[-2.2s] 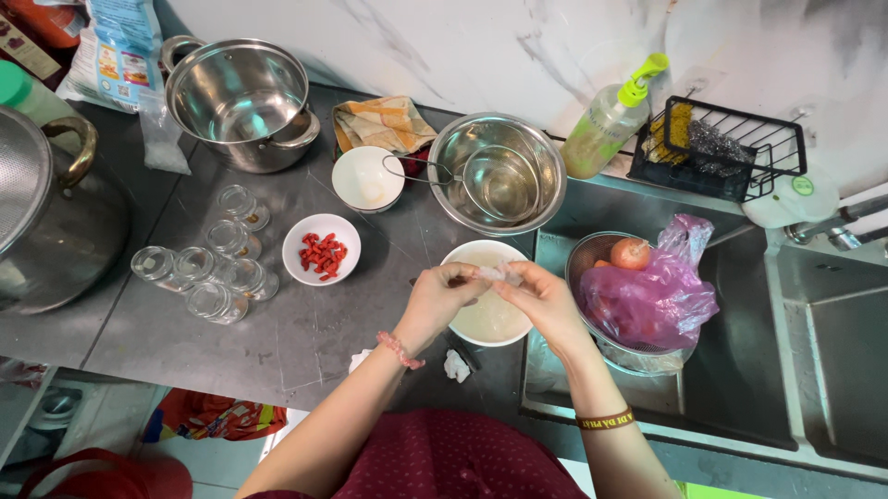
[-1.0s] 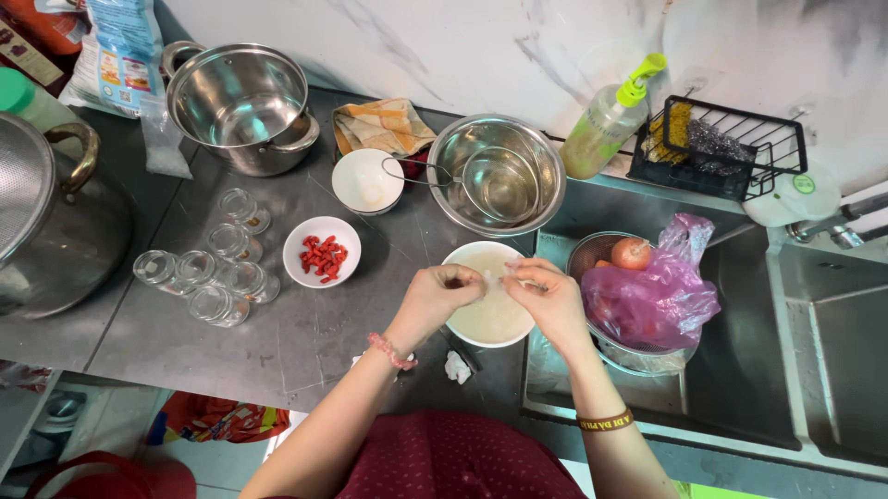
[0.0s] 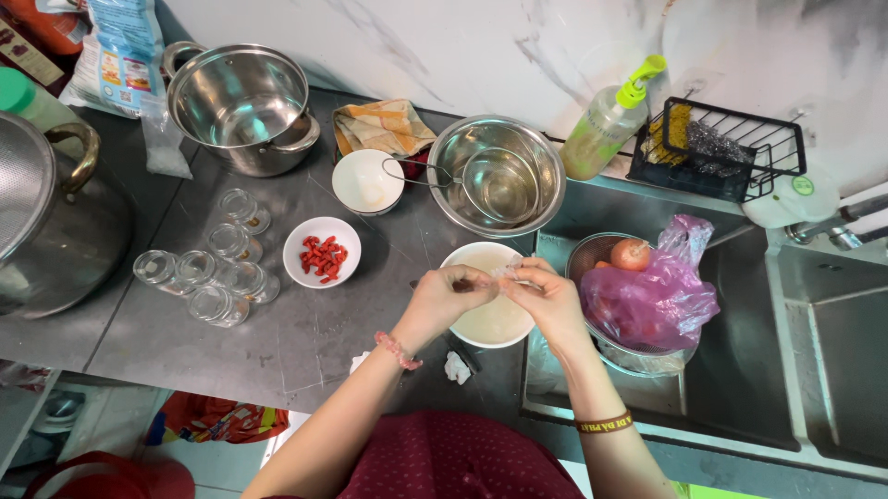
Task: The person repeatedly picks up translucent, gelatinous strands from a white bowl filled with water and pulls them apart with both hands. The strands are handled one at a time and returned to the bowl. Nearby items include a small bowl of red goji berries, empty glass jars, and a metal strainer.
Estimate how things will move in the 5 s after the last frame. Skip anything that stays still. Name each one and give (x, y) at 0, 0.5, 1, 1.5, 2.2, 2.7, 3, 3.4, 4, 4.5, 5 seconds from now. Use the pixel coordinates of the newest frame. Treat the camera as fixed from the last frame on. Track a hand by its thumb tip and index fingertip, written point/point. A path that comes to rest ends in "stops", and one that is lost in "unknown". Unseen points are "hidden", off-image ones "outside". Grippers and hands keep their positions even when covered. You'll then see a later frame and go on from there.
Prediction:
left hand: (500, 292)/(495, 284) (497, 281)/(494, 270) (484, 310)/(483, 300) (478, 312)/(482, 312) (486, 294)/(480, 278) (492, 285)/(487, 279) (491, 286)/(485, 278) (485, 280)/(486, 276) (478, 308)/(484, 301) (499, 291)/(482, 270) (488, 286)/(484, 284)
right hand: (500, 287)/(504, 277) (504, 284)/(499, 275) (502, 304)/(489, 294) (483, 271)/(483, 269) (502, 272)/(502, 258) (493, 277)/(503, 260) (497, 278)/(508, 263) (503, 277)/(504, 268) (486, 288)/(482, 275) (513, 262)/(500, 267) (507, 278)/(508, 264)

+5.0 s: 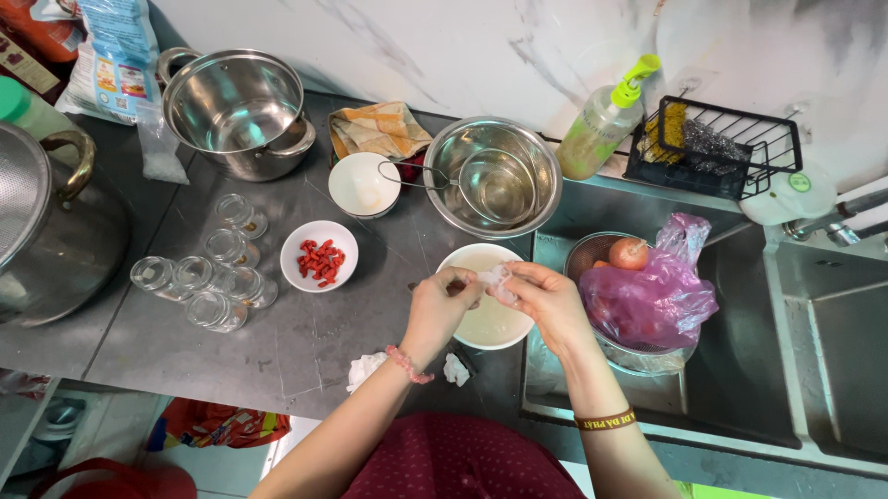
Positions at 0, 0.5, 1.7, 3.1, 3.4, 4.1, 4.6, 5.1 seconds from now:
left hand: (483, 288)/(479, 286) (482, 294)/(479, 288) (494, 293)/(487, 279) (485, 319)/(486, 319) (471, 326)/(477, 325) (448, 299)/(449, 298) (460, 295)/(463, 277) (488, 296)/(486, 280)
right hand: (501, 280)/(502, 265) (503, 278)/(503, 267) (505, 281)/(510, 270) (494, 276)/(479, 265) (447, 297)/(453, 275) (444, 311)/(448, 280) (491, 285)/(484, 276) (498, 289)/(498, 273)

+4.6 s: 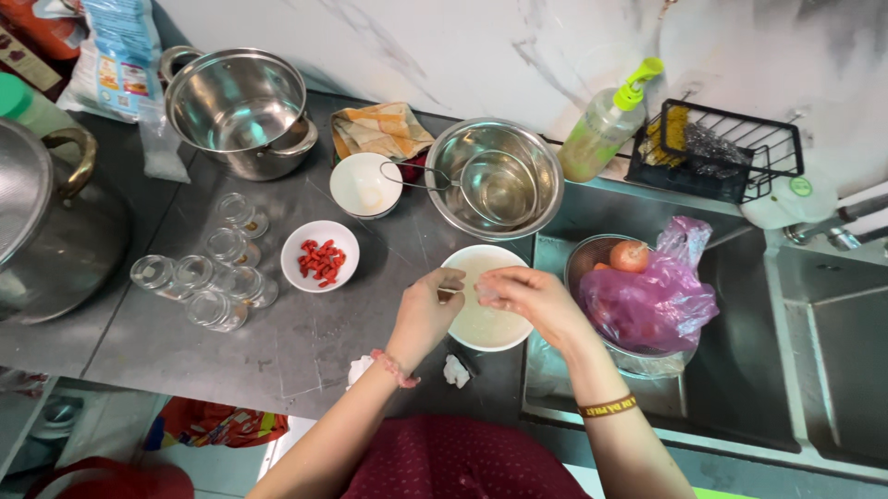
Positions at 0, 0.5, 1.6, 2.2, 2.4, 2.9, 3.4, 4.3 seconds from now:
translucent gelatinous clump: (484, 291) (492, 283) (487, 284) (505, 287) (497, 282) (498, 280) hidden hidden
left hand: (459, 296)/(463, 278) (488, 297)/(485, 281) (485, 288)/(481, 280) (499, 297)/(492, 279) (504, 296)/(497, 280) (494, 294)/(488, 277) (473, 304)/(482, 295) (488, 293)/(487, 291)
right hand: (490, 286)/(483, 277) (497, 290)/(498, 274) (499, 288)/(495, 277) (516, 273)/(510, 275) (508, 274)/(503, 274) (514, 274)/(504, 270) (510, 312)/(497, 286) (497, 295)/(497, 270)

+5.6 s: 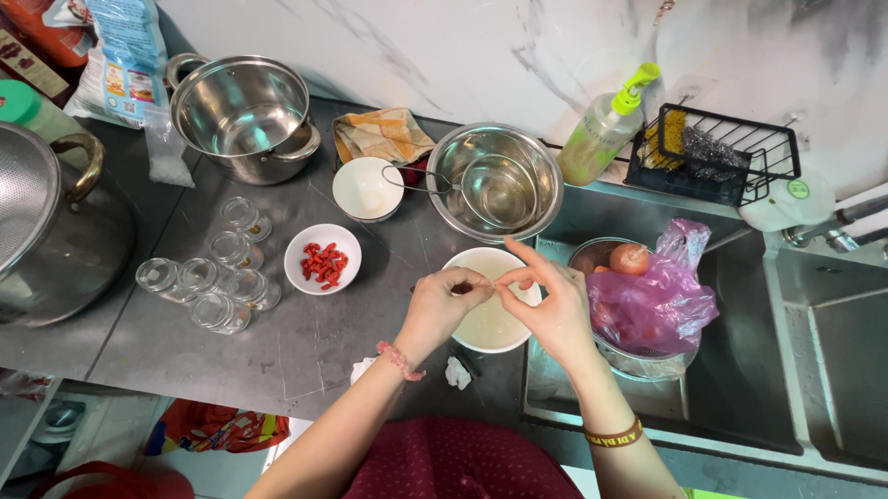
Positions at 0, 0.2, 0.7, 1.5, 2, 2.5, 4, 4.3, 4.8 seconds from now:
left hand: (491, 293)/(490, 286) (492, 296)/(492, 291) (492, 288)/(490, 282) (484, 305)/(485, 284) (478, 290)/(480, 271) (497, 284)/(488, 278) (492, 294)/(489, 284) (484, 285)/(488, 276) (479, 291)/(479, 264)
right hand: (501, 289)/(504, 242) (501, 292)/(507, 240) (509, 288)/(526, 239) (498, 304)/(496, 280) (506, 285)/(507, 264) (500, 291)/(504, 268) (501, 288)/(504, 276) (500, 289)/(504, 271) (501, 290)/(511, 271)

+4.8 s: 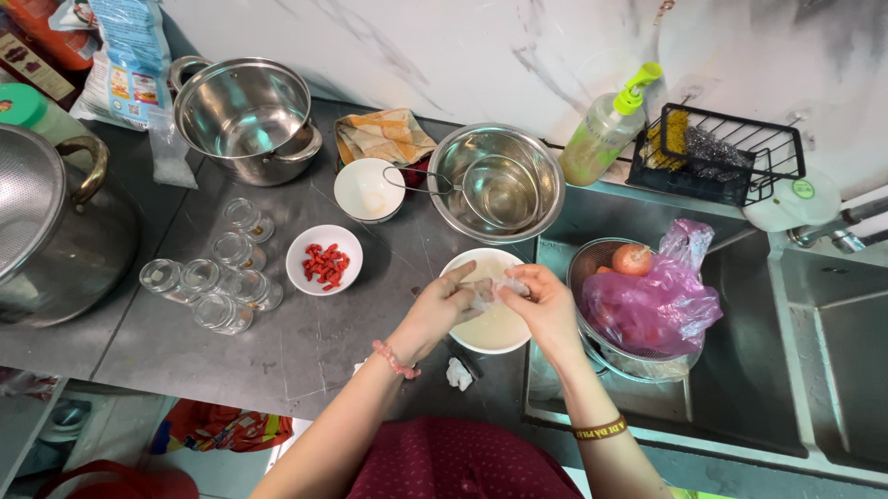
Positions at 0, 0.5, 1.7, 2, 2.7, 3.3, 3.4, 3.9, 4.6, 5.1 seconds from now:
translucent gelatinous clump: (495, 288) (496, 282) (511, 283) (525, 277) (510, 281) stops
left hand: (479, 291)/(479, 265) (483, 298)/(472, 261) (487, 291)/(487, 287) (480, 290)/(481, 285) (490, 295)/(488, 291) (484, 293)/(483, 289) (487, 294)/(485, 289) stops
right hand: (501, 291)/(512, 272) (486, 294)/(503, 274) (500, 286)/(527, 272) (507, 280)/(539, 266) (495, 289)/(524, 270) (492, 293)/(521, 274) (493, 294)/(519, 271) (491, 290)/(518, 279) (494, 289)/(524, 277) (497, 287)/(532, 277)

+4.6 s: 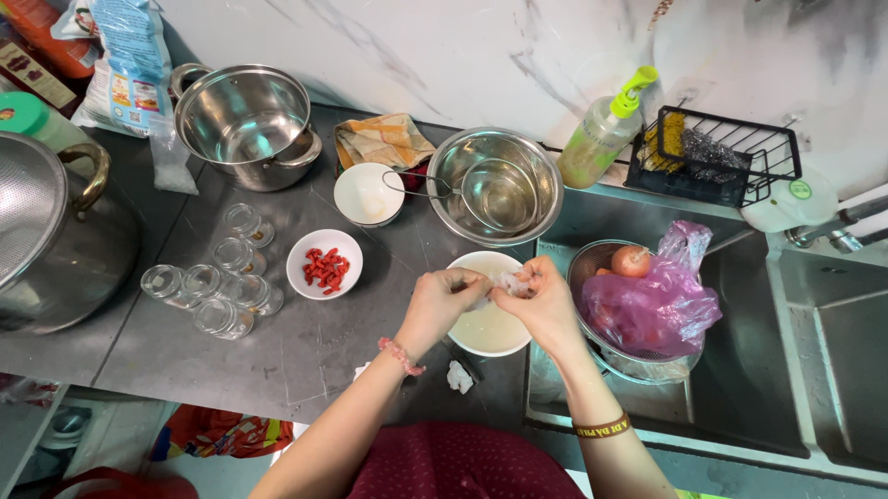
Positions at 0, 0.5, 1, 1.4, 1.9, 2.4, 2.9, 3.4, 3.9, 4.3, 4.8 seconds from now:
translucent gelatinous clump: hidden hidden hidden hidden hidden (482, 292) (495, 284) (500, 284) (501, 286) (519, 281) (504, 287)
left hand: (487, 286)/(487, 285) (493, 297)/(488, 292) (479, 290)/(479, 285) (484, 315)/(486, 314) (480, 318)/(484, 320) (456, 292)/(459, 287) (485, 289)/(484, 286) (484, 291)/(481, 293) stops
right hand: (493, 291)/(522, 279) (495, 290)/(530, 279) (501, 291)/(533, 276) (488, 301)/(484, 290) (477, 287)/(464, 271) (481, 303)/(479, 284) (495, 287)/(494, 285) (493, 292)/(497, 290) (494, 289)/(495, 296) (505, 283)/(507, 284) (489, 294)/(497, 292)

